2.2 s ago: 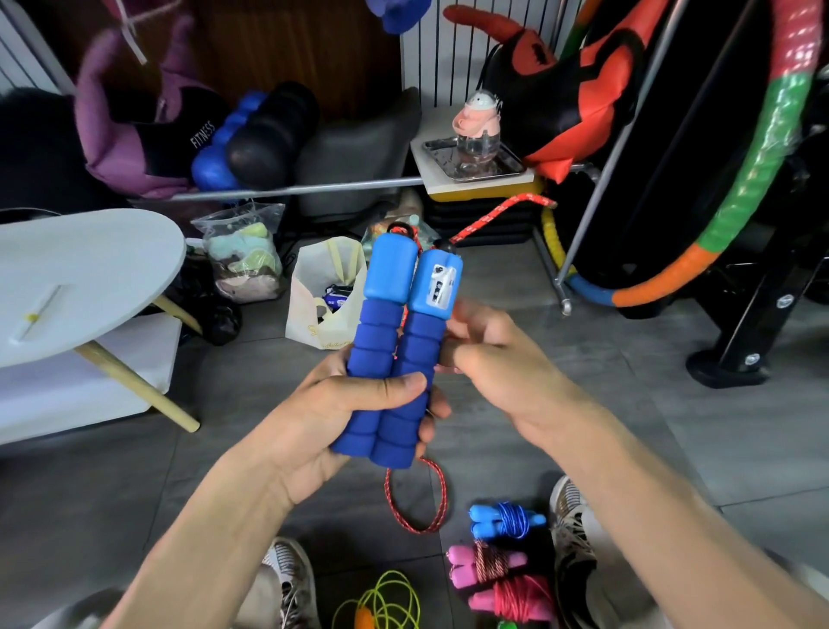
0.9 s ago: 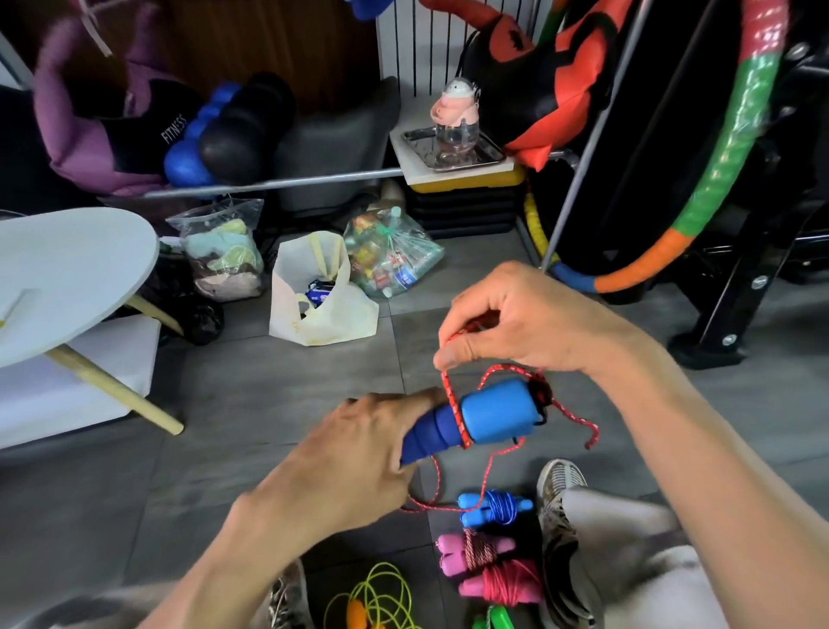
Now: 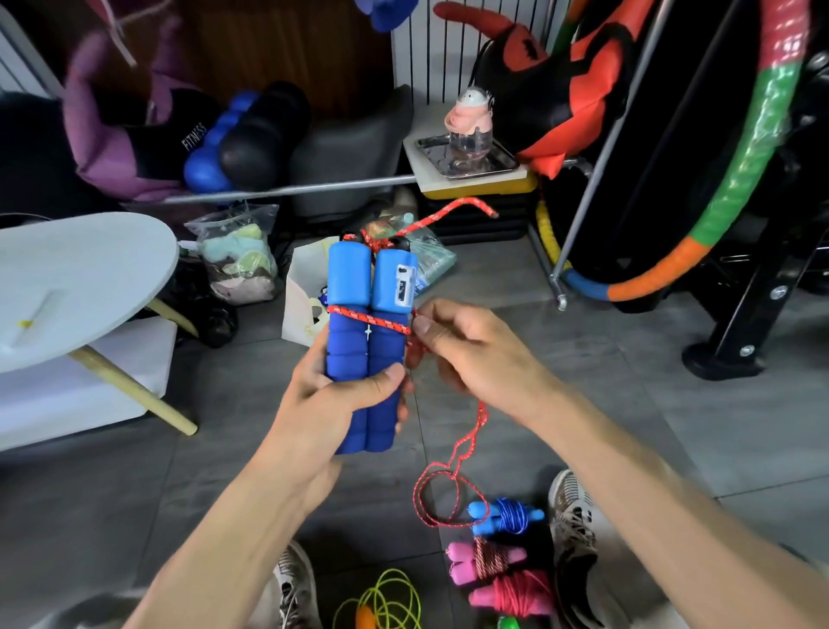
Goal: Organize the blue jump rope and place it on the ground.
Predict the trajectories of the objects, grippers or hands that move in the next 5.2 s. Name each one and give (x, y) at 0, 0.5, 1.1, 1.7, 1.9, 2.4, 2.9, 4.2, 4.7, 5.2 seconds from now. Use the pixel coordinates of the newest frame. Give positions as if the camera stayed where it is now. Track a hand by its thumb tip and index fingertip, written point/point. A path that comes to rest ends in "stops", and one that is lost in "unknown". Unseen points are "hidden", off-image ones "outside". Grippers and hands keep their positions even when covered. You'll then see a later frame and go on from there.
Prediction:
blue-handled jump rope with red cord: (368, 331) (374, 339) (463, 435) (461, 434) (445, 406) (364, 325) (453, 364) (396, 315) (433, 376) (493, 465)
left hand: (411, 382)/(397, 346) (394, 386)/(389, 351) (439, 464)/(459, 426) (447, 474)/(464, 432) (433, 453)/(451, 403) (383, 371)/(367, 363) (416, 422)/(418, 350) (381, 378)/(373, 380) (375, 409)/(398, 379) (391, 473)/(457, 432)
right hand: (417, 323)/(418, 345) (423, 348)/(432, 353) (447, 421)/(463, 404) (466, 356)/(461, 369) (447, 380)/(444, 373) (419, 330)/(422, 355) (424, 338)/(442, 356) (431, 351)/(449, 383) (444, 358)/(464, 373) (449, 396)/(509, 383)

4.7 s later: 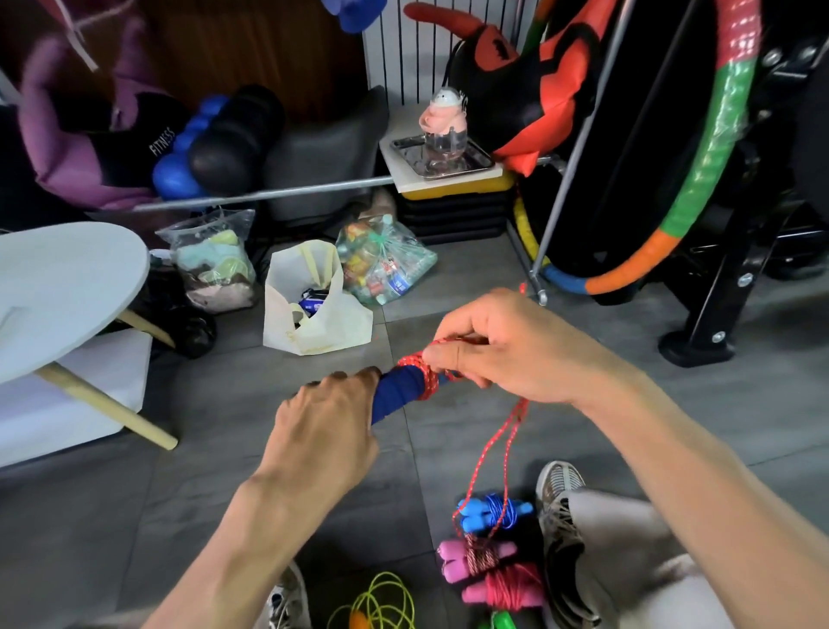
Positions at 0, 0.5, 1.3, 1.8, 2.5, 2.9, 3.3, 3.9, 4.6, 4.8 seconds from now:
blue-handled jump rope with red cord: (414, 377) (476, 464) (342, 309) (437, 421) (386, 331) (326, 321) (363, 345) (478, 474) (356, 316) (360, 319)
left hand: (358, 414)/(380, 382) (376, 478)/(440, 433) (333, 364)/(322, 369) (372, 431)/(403, 403) (402, 401)/(381, 404) (363, 382)/(354, 369) (332, 403)/(328, 379) (382, 515)/(445, 457) (383, 382)/(363, 357) (367, 373)/(352, 359)
right hand: (424, 359)/(444, 374) (430, 397)/(489, 381) (391, 365)/(401, 386) (409, 408)/(442, 381) (404, 344)/(401, 364) (391, 361)/(368, 374) (382, 390)/(381, 415) (413, 420)/(480, 403) (385, 356)/(387, 375) (370, 378)/(375, 385)

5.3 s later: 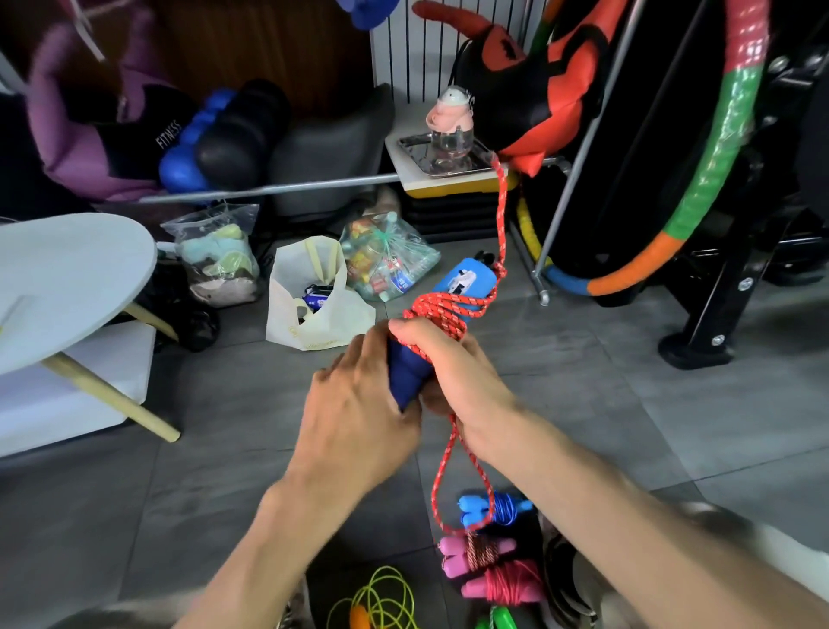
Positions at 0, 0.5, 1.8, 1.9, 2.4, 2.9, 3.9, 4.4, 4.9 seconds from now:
blue-handled jump rope with red cord: (434, 324) (406, 312) (386, 297) (387, 296) (383, 306) (391, 303) outside outside outside
left hand: (410, 400)/(399, 342) (442, 396)/(442, 372) (411, 408)/(400, 319) (405, 410)/(403, 327) (395, 379)/(371, 292) (414, 397)/(364, 256) outside outside outside
right hand: (387, 324)/(395, 350) (374, 292)/(370, 321) (388, 322)/(385, 362) (381, 329)/(387, 374) (382, 345)/(429, 372) (409, 329)/(411, 338) outside outside outside

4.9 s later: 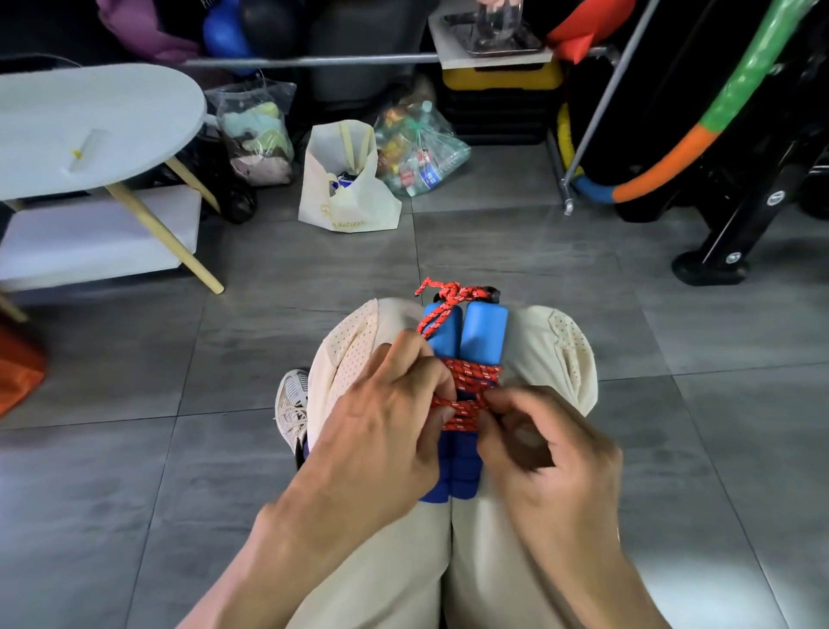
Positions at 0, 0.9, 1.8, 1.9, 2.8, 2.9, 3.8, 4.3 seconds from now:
left hand: (444, 403)/(445, 400) (445, 383)/(448, 388) (451, 399)/(450, 399) (447, 399)/(446, 395) (444, 402)/(441, 403) (441, 397)/(442, 401) (461, 408)/(458, 401) (494, 419)/(464, 397)
right hand: (486, 416)/(487, 398) (482, 408)/(481, 397) (475, 413)/(478, 399) (476, 413)/(476, 395) (479, 405)/(468, 387) (474, 404)/(461, 383) (476, 403)/(465, 407) (489, 430)/(494, 414)

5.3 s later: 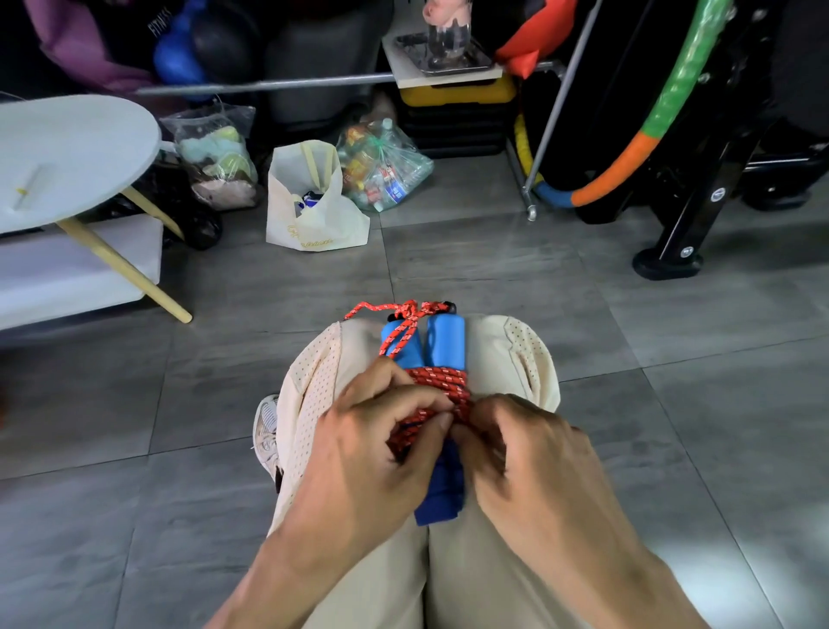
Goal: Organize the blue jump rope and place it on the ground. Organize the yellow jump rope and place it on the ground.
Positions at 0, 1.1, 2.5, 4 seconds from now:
blue-handled jump rope with red cord: (431, 407) (416, 320) (422, 355) (422, 355)
yellow jump rope with orange handles: hidden (386, 474) (370, 460) (370, 227)
left hand: (441, 412)/(450, 404) (416, 351)/(402, 303) (386, 449)/(380, 447) (388, 223)/(405, 239)
right hand: (453, 422)/(472, 435) (439, 335)/(452, 350) (424, 387)/(424, 369) (448, 65)/(473, 115)

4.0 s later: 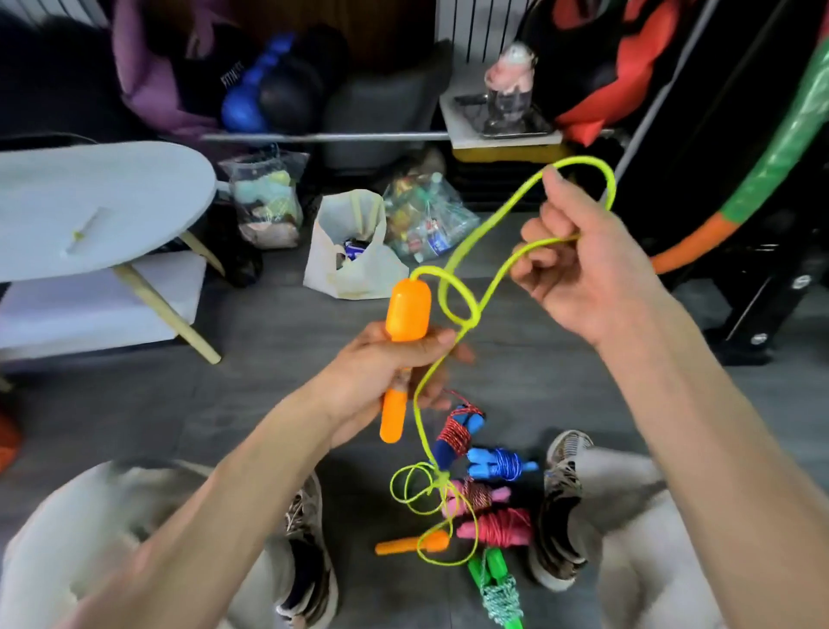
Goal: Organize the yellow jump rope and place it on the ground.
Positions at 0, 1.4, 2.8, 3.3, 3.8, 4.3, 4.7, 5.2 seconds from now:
yellow jump rope with orange handles: (434, 357) (385, 326) (369, 333) (395, 337) (386, 333) (379, 335) (389, 346) (387, 339)
left hand: (453, 345)/(468, 359) (413, 293)/(415, 329) (407, 306)/(401, 330) (417, 307)/(411, 338) (421, 292)/(415, 322) (417, 299)/(421, 327) (423, 296)/(429, 325) (409, 286)/(420, 313)
right hand: (541, 172)/(569, 231) (515, 295)/(488, 225) (573, 243)/(548, 183) (482, 268)/(469, 263) (417, 319)/(397, 298) (592, 225)/(577, 187) (487, 252)/(478, 248) (490, 269)/(471, 218)

